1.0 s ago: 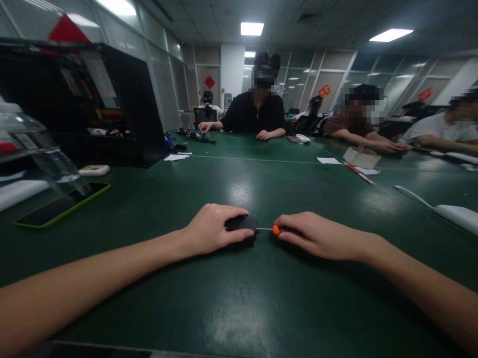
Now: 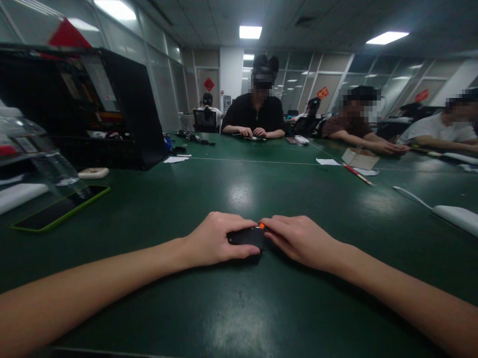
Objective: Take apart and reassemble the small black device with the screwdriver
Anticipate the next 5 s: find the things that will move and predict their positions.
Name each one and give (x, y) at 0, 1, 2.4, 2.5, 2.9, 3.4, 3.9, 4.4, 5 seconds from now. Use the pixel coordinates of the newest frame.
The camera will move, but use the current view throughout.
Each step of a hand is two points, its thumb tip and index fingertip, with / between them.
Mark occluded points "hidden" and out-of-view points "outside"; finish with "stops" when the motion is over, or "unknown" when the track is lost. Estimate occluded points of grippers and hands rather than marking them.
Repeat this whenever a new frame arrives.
orange and black screwdriver: (262, 226) (272, 222) (256, 219) stops
small black device body: (246, 242) (244, 237) (229, 239) (229, 238) (228, 240) (232, 238) (240, 234) (246, 230) (246, 232)
black device back cover: (246, 237) (244, 230) (218, 191) (217, 190) (222, 195) (220, 193) (227, 199) (233, 207) (246, 223)
left hand: (257, 252)/(259, 228) (255, 244)/(255, 221) (213, 173)/(233, 183) (213, 174)/(232, 184) (218, 175)/(237, 188) (215, 174)/(237, 186) (221, 183)/(244, 190) (241, 212)/(250, 199) (257, 238)/(261, 213)
right hand: (267, 234)/(260, 230) (276, 227)/(274, 224) (256, 258)/(242, 235) (255, 258)/(242, 235) (252, 256)/(240, 234) (257, 253)/(245, 234) (266, 245)/(256, 229) (268, 241)/(260, 225) (269, 245)/(259, 230)

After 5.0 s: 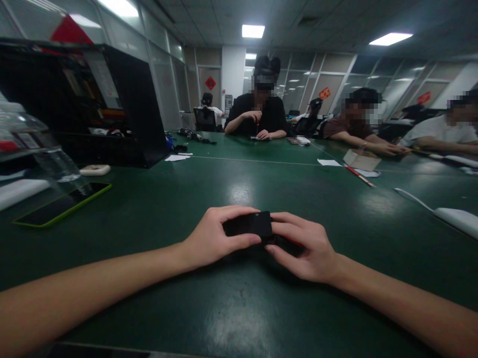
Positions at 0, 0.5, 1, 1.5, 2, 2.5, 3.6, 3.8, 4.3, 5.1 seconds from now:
small black device body: (249, 233) (253, 229) (260, 223) (258, 222) (257, 221) (255, 220) (253, 228) (252, 226) (249, 219) (242, 212)
black device back cover: (248, 224) (253, 221) (260, 211) (257, 210) (257, 212) (255, 214) (252, 222) (251, 221) (247, 215) (241, 210)
left hand: (259, 238)/(263, 214) (258, 232)/(260, 203) (238, 198)/(254, 215) (237, 200)/(248, 207) (243, 199)/(254, 211) (249, 211)/(248, 203) (239, 204)/(250, 201) (236, 201)/(247, 200) (251, 213)/(244, 193) (256, 218)/(258, 205)
right hand: (271, 246)/(262, 230) (276, 241)/(269, 225) (280, 229)/(274, 214) (277, 230)/(282, 199) (272, 230)/(275, 200) (267, 231)/(264, 202) (265, 235)/(258, 212) (264, 235)/(258, 211) (261, 232)/(255, 207) (255, 229)/(252, 204)

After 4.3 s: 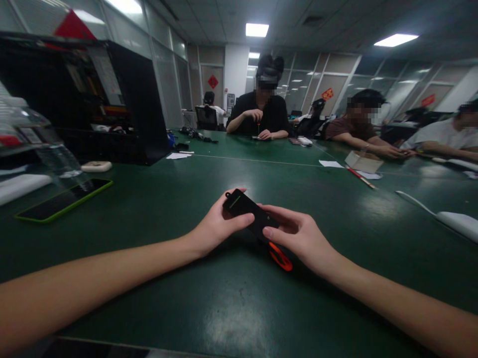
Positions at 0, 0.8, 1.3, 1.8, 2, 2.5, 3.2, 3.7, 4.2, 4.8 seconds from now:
orange and black screwdriver: (273, 249) (273, 249) (273, 249) (273, 249) (273, 249) (273, 249) (273, 249) (273, 223) (283, 191) (298, 188)
small black device body: (250, 218) (244, 212) (243, 212) (245, 212) (248, 259) (253, 273) (250, 252) (240, 189) (238, 186) (241, 189)
black device back cover: (249, 214) (242, 209) (241, 209) hidden hidden hidden hidden (238, 186) (237, 183) (241, 187)
left hand: (252, 213)/(246, 192) (257, 217)/(259, 204) (256, 218)/(261, 208) (254, 234)/(259, 207) (250, 241)/(260, 239) (253, 260)/(259, 267) (250, 236)/(265, 232) (250, 183)/(251, 192) (245, 180)/(245, 190) (246, 184)/(250, 197)
right hand: (263, 231)/(257, 206) (256, 228)/(253, 203) (253, 232)/(248, 208) (263, 230)/(260, 205) (276, 240)/(269, 238) (288, 252)/(278, 261) (275, 243)/(273, 219) (266, 257)/(263, 225) (289, 201)/(291, 193) (308, 186)/(305, 184)

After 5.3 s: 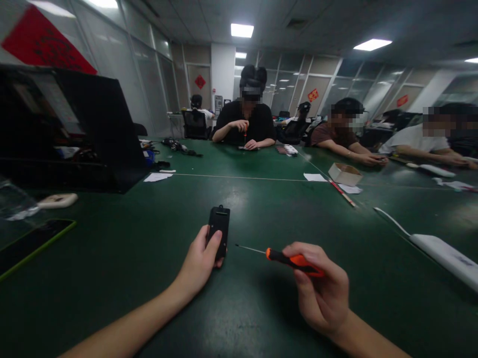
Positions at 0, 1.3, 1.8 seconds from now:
orange and black screwdriver: (279, 257) (263, 274) (262, 277)
right hand: (297, 268)/(305, 251) (274, 276)/(268, 264) (270, 281)/(269, 260)

